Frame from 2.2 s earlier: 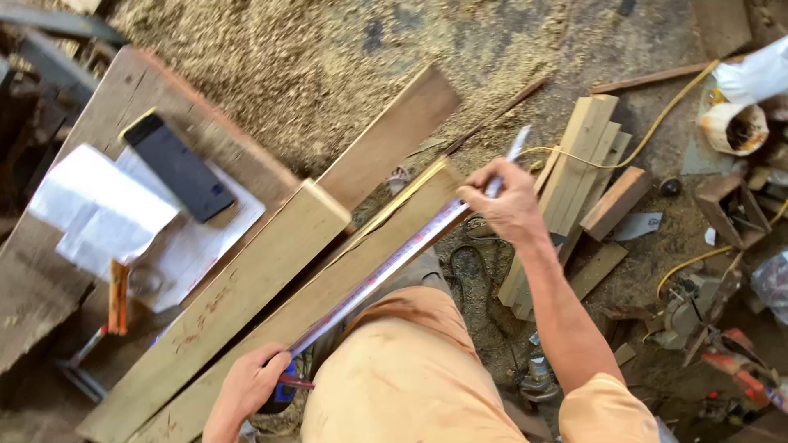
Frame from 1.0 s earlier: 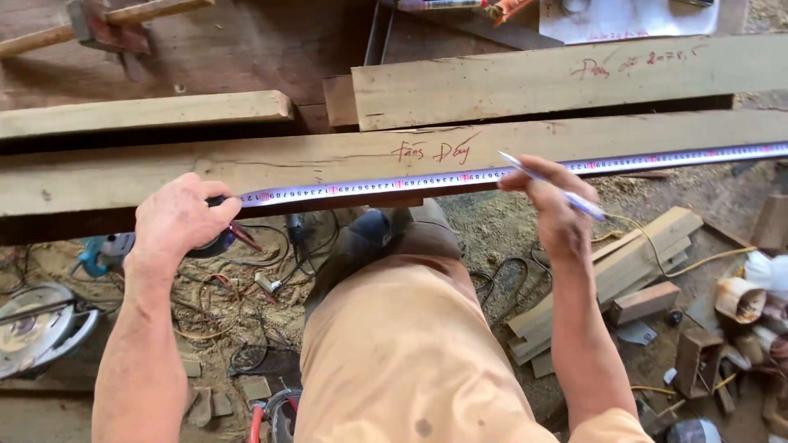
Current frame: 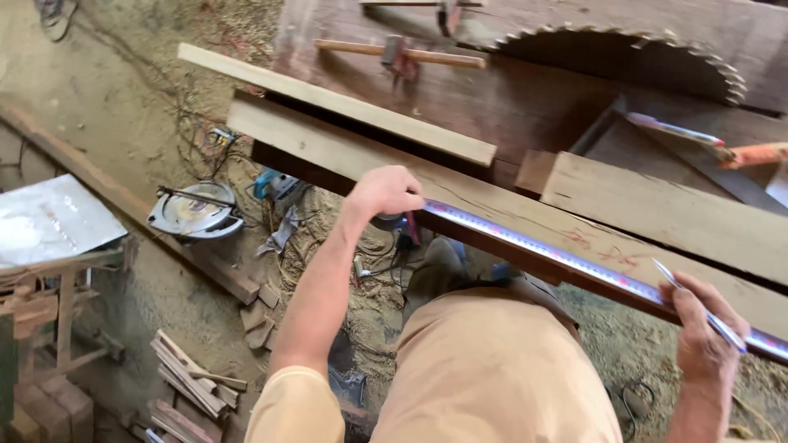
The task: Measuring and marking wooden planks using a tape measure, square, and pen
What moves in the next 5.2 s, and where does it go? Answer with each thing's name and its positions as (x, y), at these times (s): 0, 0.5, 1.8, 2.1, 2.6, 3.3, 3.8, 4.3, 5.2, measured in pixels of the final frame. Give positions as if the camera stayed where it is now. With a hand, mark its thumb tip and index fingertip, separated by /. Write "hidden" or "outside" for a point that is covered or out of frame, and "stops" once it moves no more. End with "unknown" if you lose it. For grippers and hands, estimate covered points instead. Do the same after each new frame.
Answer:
blue tape measure: (392, 215) (274, 167) (209, 132) (209, 128) (224, 151) (328, 193) (302, 192) (290, 192) (288, 194)
blue and white ballpoint pen: (702, 306) (707, 273) (583, 232) (581, 247) (579, 267) (682, 293) (703, 300) (658, 286) (648, 296)
left hand: (417, 203)/(416, 214) (302, 145)/(279, 159) (226, 114)/(218, 115) (221, 113)/(224, 117) (250, 132)/(230, 134) (370, 170)/(357, 169) (349, 177)/(338, 178) (335, 181)/(324, 184) (334, 182)/(326, 183)
right hand: (678, 292)/(674, 275) (714, 296)/(698, 286) (586, 241)/(586, 231) (598, 255)/(600, 242) (567, 268)/(571, 246) (662, 269)/(665, 255) (665, 280)/(667, 277) (623, 273)/(621, 271) (613, 273)/(617, 274)

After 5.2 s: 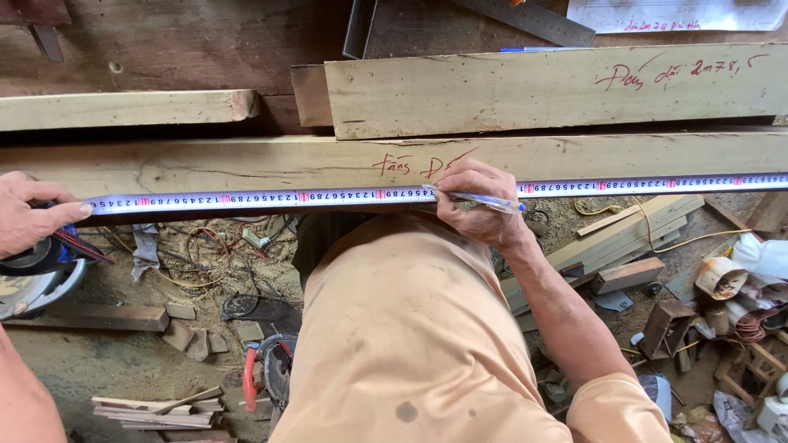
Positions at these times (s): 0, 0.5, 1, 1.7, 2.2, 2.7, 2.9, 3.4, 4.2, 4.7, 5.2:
blue tape measure: (34, 250) (36, 251) (42, 251) (67, 257) (436, 242) outside outside stops
blue and white ballpoint pen: (478, 199) (472, 197) (474, 195) (615, 181) (606, 216) (555, 193) (539, 195) (594, 158) (507, 213) (475, 224) (476, 220)
metal try square: (499, 11) (499, 11) (499, 11) (499, 11) (499, 11) (499, 11) (499, 11) outside (396, 89) (421, 89) (422, 81)
left hand: (89, 204)/(81, 208) (88, 204)/(81, 209) (91, 206)/(84, 210) (120, 228)/(125, 228) (481, 214)/(478, 216) outside (365, 21)/outside (291, 17)/(266, 29) (379, 208)/(398, 196) (406, 208)/(424, 197) (406, 209)/(426, 197)
right hand: (439, 188)/(442, 190) (435, 186)/(435, 191) (437, 185)/(436, 189) (598, 153)/(599, 140) (616, 204)/(582, 200) (533, 171)/(536, 155) (511, 173)/(517, 158) (563, 140)/(564, 128) (487, 197)/(489, 185) (456, 211)/(470, 177) (455, 202)/(471, 172)

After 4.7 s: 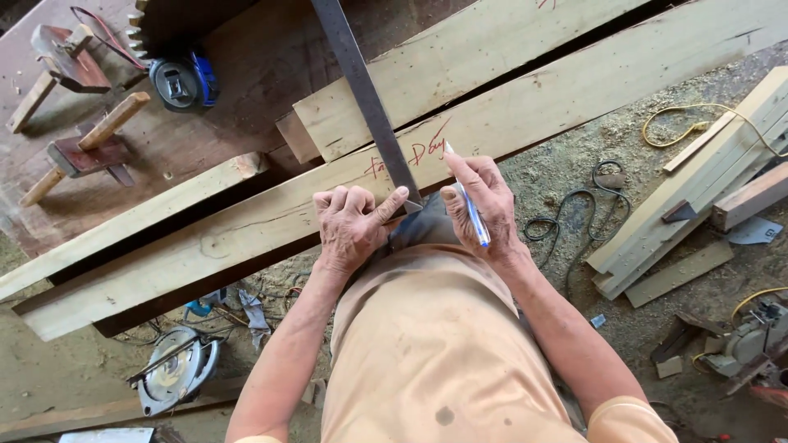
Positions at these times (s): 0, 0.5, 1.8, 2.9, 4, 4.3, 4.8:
blue and white ballpoint pen: (467, 197) (467, 193) (427, 172) (433, 171) (447, 201) (441, 205) (457, 205)
left hand: (402, 206)/(410, 190) (402, 207)/(411, 189) (394, 206)/(405, 189) (395, 204)/(403, 189) (388, 216)/(398, 195) stops
right hand: (443, 191)/(446, 156) (439, 184)/(447, 152) (406, 157)/(398, 145) (415, 163)/(400, 152) (422, 184)/(418, 176) (417, 187)/(413, 180) (427, 190)/(424, 183)

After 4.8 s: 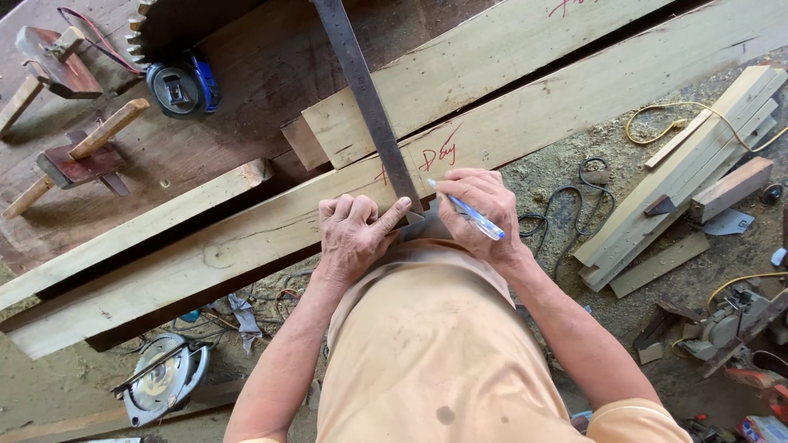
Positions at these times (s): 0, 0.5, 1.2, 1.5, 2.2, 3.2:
blue tape measure: (181, 86) (181, 86) (181, 86) (181, 86) (181, 86) (454, 156)
blue and white ballpoint pen: (468, 212) (476, 210) (478, 208) (529, 214) (600, 220) outside
metal try square: (369, 103) (369, 104) (368, 100) (403, 159) (374, 24) (374, 24)
left hand: (395, 223)/(408, 202) (394, 223)/(407, 201) (395, 223)/(408, 201) (370, 240)/(383, 233) (227, 112)/(208, 62) (483, 172)/(484, 131)
right hand: (437, 197)/(435, 190) (442, 194)/(441, 188) (449, 190)/(445, 186) (510, 189)/(497, 183) (592, 191)/(580, 179) outside

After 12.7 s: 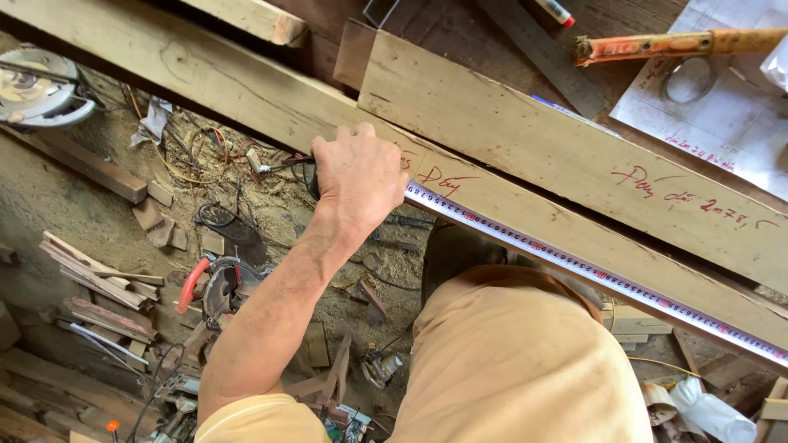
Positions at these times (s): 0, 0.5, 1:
blue tape measure: (330, 182) (354, 178) (363, 182)
left hand: (397, 171)/(379, 171) (403, 176)/(383, 175) (420, 176)/(397, 176)

